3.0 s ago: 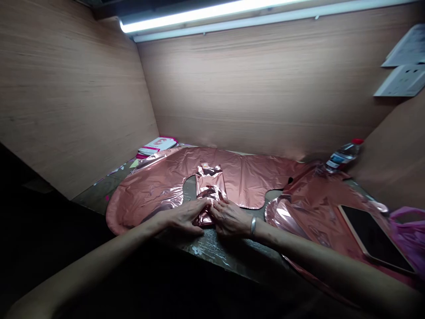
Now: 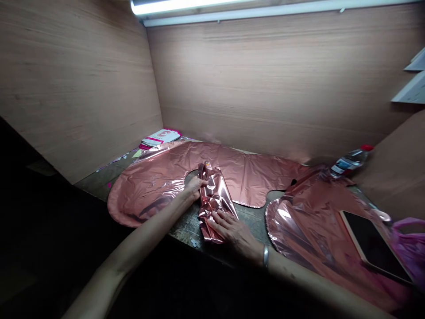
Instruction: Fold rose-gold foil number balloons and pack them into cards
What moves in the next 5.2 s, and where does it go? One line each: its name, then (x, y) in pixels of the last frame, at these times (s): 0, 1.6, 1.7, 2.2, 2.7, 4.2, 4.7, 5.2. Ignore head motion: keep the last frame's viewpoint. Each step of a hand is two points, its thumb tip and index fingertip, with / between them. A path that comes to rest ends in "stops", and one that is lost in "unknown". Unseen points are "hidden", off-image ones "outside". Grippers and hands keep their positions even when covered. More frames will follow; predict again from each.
folded rose-gold foil balloon: (216, 204) (217, 208) (218, 207) (217, 213) (216, 212) (212, 216) stops
left hand: (210, 184)/(206, 179) (224, 177)/(221, 174) (225, 177)/(221, 174) (219, 181)/(221, 181) (218, 173)/(217, 182) (224, 188)/(227, 189) (224, 192)/(227, 192) (226, 192)/(228, 191)
right hand: (221, 232)/(208, 220) (229, 178)/(232, 179) (230, 179)/(233, 180) (231, 185)/(233, 183) (238, 192)/(228, 190) (227, 199)/(223, 193) (234, 196)/(232, 187) (214, 250)/(211, 216)

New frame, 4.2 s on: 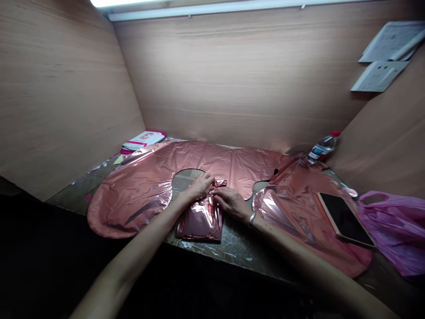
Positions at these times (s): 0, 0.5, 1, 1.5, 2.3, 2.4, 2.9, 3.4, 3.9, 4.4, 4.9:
folded rose-gold foil balloon: (202, 214) (203, 213) (202, 211) (202, 210) (205, 205) (205, 205) (208, 205) (210, 188) (208, 188) (211, 187) (210, 186)
left hand: (212, 185)/(215, 185) (212, 189)/(215, 188) (213, 188)/(216, 187) (210, 188)/(215, 189) (215, 197)/(222, 190) stops
right hand: (215, 195)/(211, 190) (221, 191)/(220, 182) (204, 247)/(200, 214) (205, 237)/(199, 212) (210, 230)/(197, 211) (211, 229)/(198, 211) (223, 223)/(209, 219) (218, 193)/(213, 199) (216, 188)/(215, 194) (219, 188)/(213, 190) (216, 183)/(217, 187)

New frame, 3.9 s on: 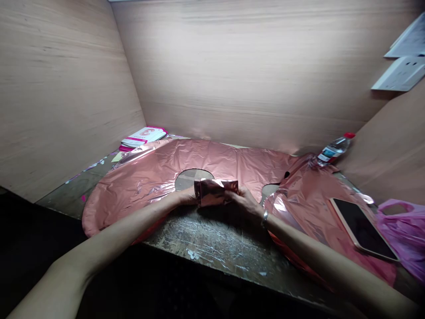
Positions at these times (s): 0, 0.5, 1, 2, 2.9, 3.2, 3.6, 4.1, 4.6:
folded rose-gold foil balloon: (215, 192) (219, 191) (218, 190) (217, 193) (219, 222) (219, 226) (222, 216) (219, 211) (218, 230)
left hand: (218, 197)/(223, 193) (217, 200)/(224, 195) (212, 180)/(212, 186) (207, 188)/(207, 185) (220, 210)/(218, 202) (232, 204)/(221, 205) (223, 207)/(220, 205) (223, 198)/(220, 193) (220, 196)/(219, 191)
right hand: (225, 193)/(223, 199) (229, 193)/(221, 194) (225, 188)/(225, 191) (225, 188)/(220, 187) (231, 227)/(224, 222) (231, 232)/(223, 227) (236, 216)/(229, 218) (232, 213)/(230, 214) (228, 246)/(213, 239)

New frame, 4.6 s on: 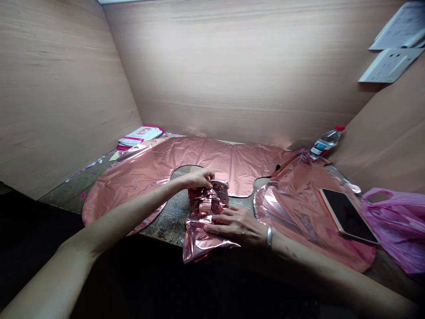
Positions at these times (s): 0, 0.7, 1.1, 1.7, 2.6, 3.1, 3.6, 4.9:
folded rose-gold foil balloon: (209, 220) (209, 195) (210, 200) (209, 201) (217, 206) (218, 191) (216, 187) (213, 190)
left hand: (211, 189)/(211, 185) (213, 189)/(213, 191) (207, 192)/(212, 193) (210, 195)/(213, 192) (217, 195)/(212, 195) (215, 185)/(213, 187) unknown
right hand: (217, 234)/(203, 228) (214, 195)/(208, 192) (213, 200)/(215, 201) (220, 189)/(226, 179) (225, 187)/(221, 187) (243, 171)/(224, 176) (225, 180)/(220, 182) (219, 190)/(218, 184)

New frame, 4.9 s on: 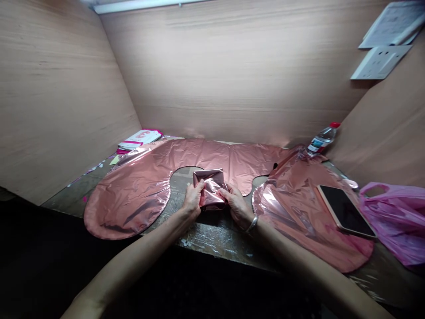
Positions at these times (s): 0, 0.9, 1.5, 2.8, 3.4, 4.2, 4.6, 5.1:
folded rose-gold foil balloon: (212, 190) (217, 197) (217, 198) (220, 211) (221, 212) (216, 210) (216, 210) (216, 206)
left hand: (208, 179)/(204, 183) (214, 192)/(213, 184) (212, 175)/(212, 189) (215, 234)/(222, 221) (210, 214)/(212, 208) (202, 221)/(209, 223) (204, 218)/(198, 203) (200, 219)/(204, 205)
right hand: (218, 190)/(217, 183) (231, 195)/(236, 184) (234, 197)/(231, 195) (229, 240)/(226, 227) (228, 230)/(224, 219) (228, 207)/(222, 210) (230, 206)/(222, 207) (227, 197)/(224, 200)

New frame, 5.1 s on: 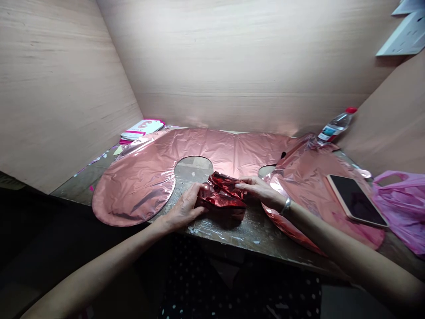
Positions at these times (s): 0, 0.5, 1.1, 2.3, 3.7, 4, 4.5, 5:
folded rose-gold foil balloon: (222, 195) (224, 194) (226, 189) (228, 187) stops
left hand: (206, 207)/(210, 193) (208, 215)/(214, 204) (212, 208)/(214, 201) (215, 192)/(214, 183) (211, 184)/(213, 184) (221, 185)/(228, 179) (225, 190)/(237, 183) (228, 192)/(235, 189)
right hand: (234, 186)/(230, 189) (238, 169)/(242, 173) (238, 166)/(237, 159) (217, 193)/(227, 180) (220, 192)/(228, 179) (222, 191)/(227, 181) (241, 174)/(236, 172) (233, 172)/(237, 169)

